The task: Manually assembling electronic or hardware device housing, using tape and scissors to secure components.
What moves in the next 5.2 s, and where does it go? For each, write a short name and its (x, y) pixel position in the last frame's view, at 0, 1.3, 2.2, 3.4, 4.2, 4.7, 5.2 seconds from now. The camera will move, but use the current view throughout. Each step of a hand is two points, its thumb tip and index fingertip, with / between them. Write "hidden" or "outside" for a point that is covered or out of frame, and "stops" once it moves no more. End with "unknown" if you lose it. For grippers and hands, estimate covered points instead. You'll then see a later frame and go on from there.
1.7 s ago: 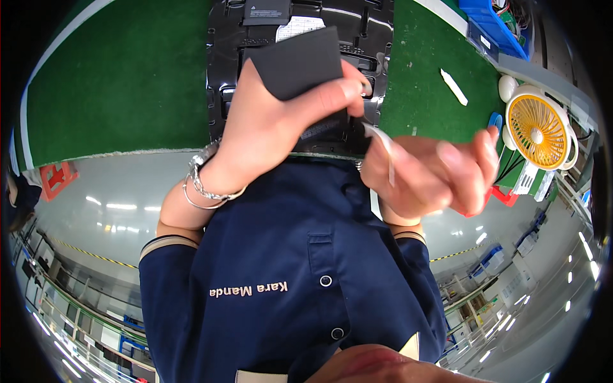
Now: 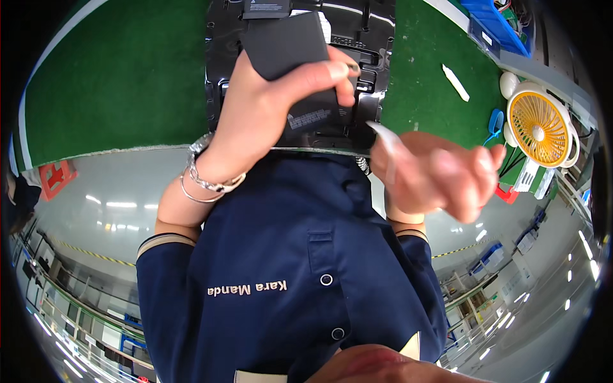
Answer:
flat black battery: (292, 65) (346, 9) (354, 1) stops
flat black battery: (266, 8) (266, 8) (282, 47) (294, 57) (285, 57) (293, 55) (286, 55)
small white cloth: (388, 144) hidden (447, 64) (361, 59) (412, 100) (342, 85) (348, 50)
left hand: (342, 72)/(350, 75) (213, 47)/(221, 10) (319, 48)/(336, 45) (340, 79)/(345, 75) (333, 67)/(341, 72) (336, 62)/(343, 72) (326, 62)/(334, 69)
right hand: (383, 109)/(413, 118) outside (415, 78)/(443, 56) (354, 71)/(381, 79) (389, 96)/(419, 99) (365, 77)/(386, 98) (341, 57)/(365, 61)

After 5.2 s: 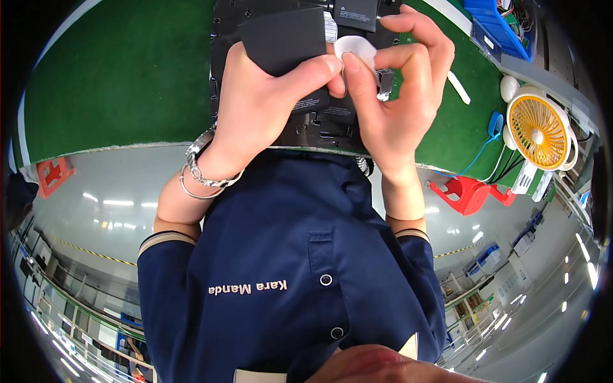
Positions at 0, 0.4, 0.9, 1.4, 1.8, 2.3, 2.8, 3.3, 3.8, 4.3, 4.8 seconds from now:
flat black battery: (356, 11) (356, 11) (356, 11) (356, 11) (356, 11) (356, 11) (356, 11) (356, 11) outside (322, 33) (327, 42)
flat black battery: (289, 56) (289, 54) (280, 61) (292, 64) (305, 64) (308, 66) (270, 26) outside stops
small white cloth: (355, 52) (372, 67) (443, 2) outside stops
left hand: (331, 62)/(338, 70) (330, 59)/(338, 67) (312, 56)/(327, 38) (322, 67)/(325, 49) (338, 81)/(321, 37) (340, 87)/(326, 47) (294, 16)/(293, 1) outside outside (344, 27)/(355, 19) (352, 70)/(334, 1)
right hand: (344, 57)/(368, 62) (366, 67)/(391, 72) outside (378, 30)/(381, 28) (346, 68)/(343, 68) (350, 70)/(339, 75) (376, 27)/(384, 7) (359, 28)/outside (366, 15)/(375, 3) (390, 83)/(400, 67) (372, 54)/(366, 57)

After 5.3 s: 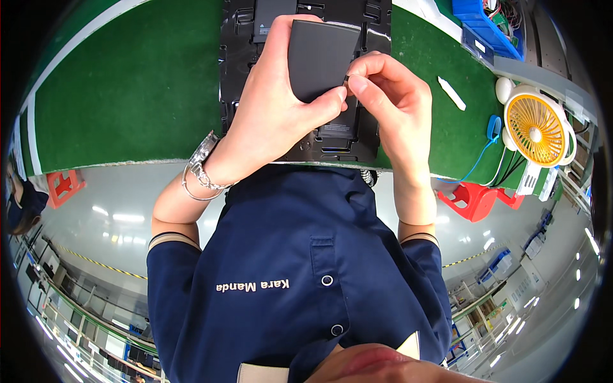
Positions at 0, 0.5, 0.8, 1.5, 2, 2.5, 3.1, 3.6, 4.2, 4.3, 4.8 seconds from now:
flat black battery: (321, 67) (322, 70) (378, 13) (342, 21) stops
flat black battery: (272, 106) (272, 106) (272, 106) (272, 106) (262, 93) (266, 87) (279, 85) (275, 107) (277, 106) (275, 106) (267, 88)
flat black battery: (339, 121) (339, 121) (339, 121) (339, 121) (339, 121) (339, 121) (339, 121) (338, 111) (336, 103) (335, 103) (341, 98)
left hand: (330, 88)/(318, 31) (344, 95)/(337, 46) (297, 63)/(281, 17) (254, 64)/(248, 33) (199, 78)/(224, 97) (301, 106)/(282, 61) (308, 106)/(292, 58) (250, 123)/(236, 84) (278, 142)/(285, 95) (273, 139)/(282, 95) (285, 110)/(317, 106)
right hand: (353, 79)/(349, 79) (357, 55)/(346, 40) outside (376, 8)/outside (280, 118)/(275, 101) (328, 98)/(328, 82) (325, 84)/(314, 79) (292, 82)/(286, 68) (351, 138)/(344, 96) (351, 139)/(343, 96) (358, 120)/(363, 120)

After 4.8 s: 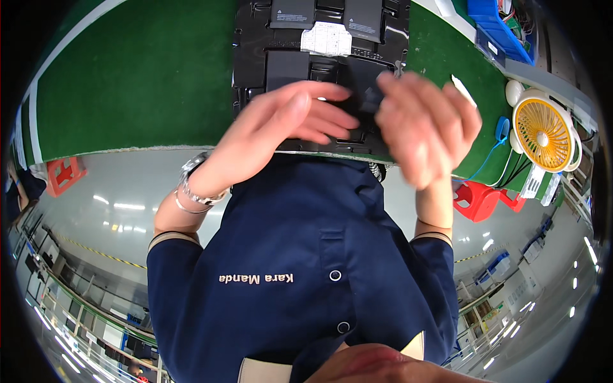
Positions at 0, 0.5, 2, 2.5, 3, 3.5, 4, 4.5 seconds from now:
flat black battery: (363, 16) (363, 16) (395, 7) hidden hidden hidden hidden hidden
flat black battery: (293, 11) (293, 11) outside hidden hidden hidden hidden hidden
flat black battery: (286, 73) hidden (315, 80) outside hidden hidden hidden hidden
flat black battery: (364, 88) (323, 75) (372, 95) outside hidden hidden hidden hidden
black plastic tray: (324, 59) (324, 59) (348, 50) outside outside hidden hidden hidden
white paper label: (326, 39) (326, 39) (358, 31) hidden hidden hidden hidden hidden
small white pointed tool: (463, 90) (463, 90) (463, 90) (457, 83) (456, 99) (411, 88) (422, 77) (408, 85)
flat black battery: hidden hidden hidden (284, 1) (289, 5) outside (344, 86) (315, 93)
left hand: (306, 96)/(336, 95) (351, 99)/(330, 51) (252, 88)/(231, 33) unknown
right hand: (379, 112)/(385, 112) (366, 91)/(362, 82) (390, 82)/(408, 62) (447, 90)/(465, 78) (452, 92)/(458, 95) (411, 87)/(407, 86) (396, 70)/(391, 43) (394, 85)/(393, 69)

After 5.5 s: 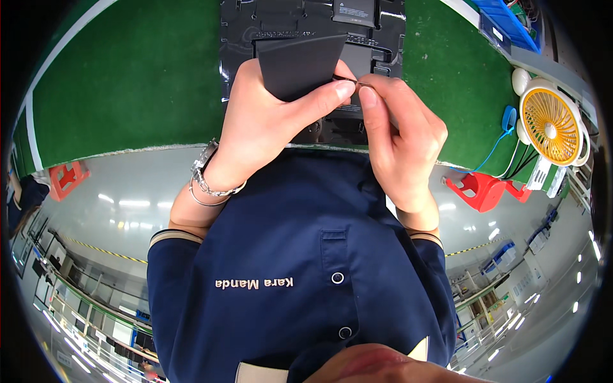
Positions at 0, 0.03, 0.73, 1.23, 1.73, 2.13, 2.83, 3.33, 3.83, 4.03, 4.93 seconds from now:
flat black battery: (300, 71) (300, 71) (301, 71) (305, 73) (296, 50) (274, 20) outside (276, 4) stops
flat black battery: (354, 10) (354, 10) (354, 10) (354, 10) (354, 10) (354, 10) outside (334, 55) (309, 57) stops
left hand: (347, 86)/(345, 83) (347, 86)/(345, 82) (348, 84)/(345, 82) (341, 89)/(344, 83) (335, 74)/(337, 73) (302, 29)/(304, 29) outside (337, 19)/(377, 33) (360, 73)/(364, 65) (362, 74)/(360, 73) (357, 71)/(354, 69)
right hand: (361, 90)/(363, 88) (361, 90)/(363, 88) (363, 91)/(362, 87) (357, 91)/(360, 90) (350, 124)/(370, 133) (433, 63)/(434, 78) (368, 23)/outside (365, 102)/(368, 87) (385, 74)/(385, 72) (380, 77)/(380, 77) (376, 76)/(374, 71)

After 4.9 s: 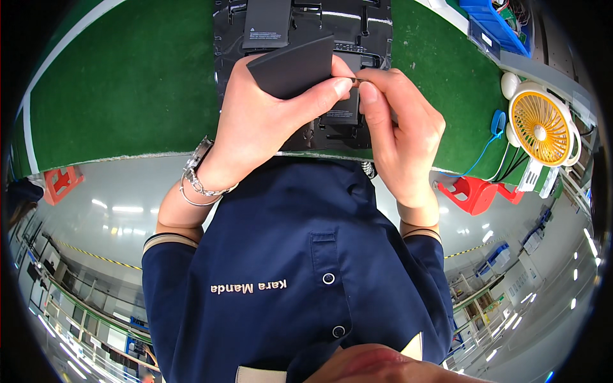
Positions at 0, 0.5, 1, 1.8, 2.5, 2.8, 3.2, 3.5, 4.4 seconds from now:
flat black battery: (295, 70) (297, 74) (305, 81) (332, 13) (344, 14) stops
flat black battery: (343, 105) (343, 105) (343, 105) (343, 105) (355, 86) (354, 104) (336, 76) (327, 74) (321, 76)
left hand: (344, 82)/(341, 81) (342, 86)/(339, 84) (343, 100)/(344, 99) (355, 6)/outside (332, 33)/(302, 62) (343, 65)/(375, 91) (365, 103)/(370, 96) (362, 100)/(363, 93) (357, 96)/(358, 90)
right hand: (363, 87)/(360, 82) (360, 92)/(360, 87) (351, 100)/(366, 109) (416, 66)/(420, 76) (361, 117)/(371, 117) (364, 126)/(363, 127) (387, 97)/(384, 95) (380, 100)/(378, 96) (375, 98)/(373, 92)

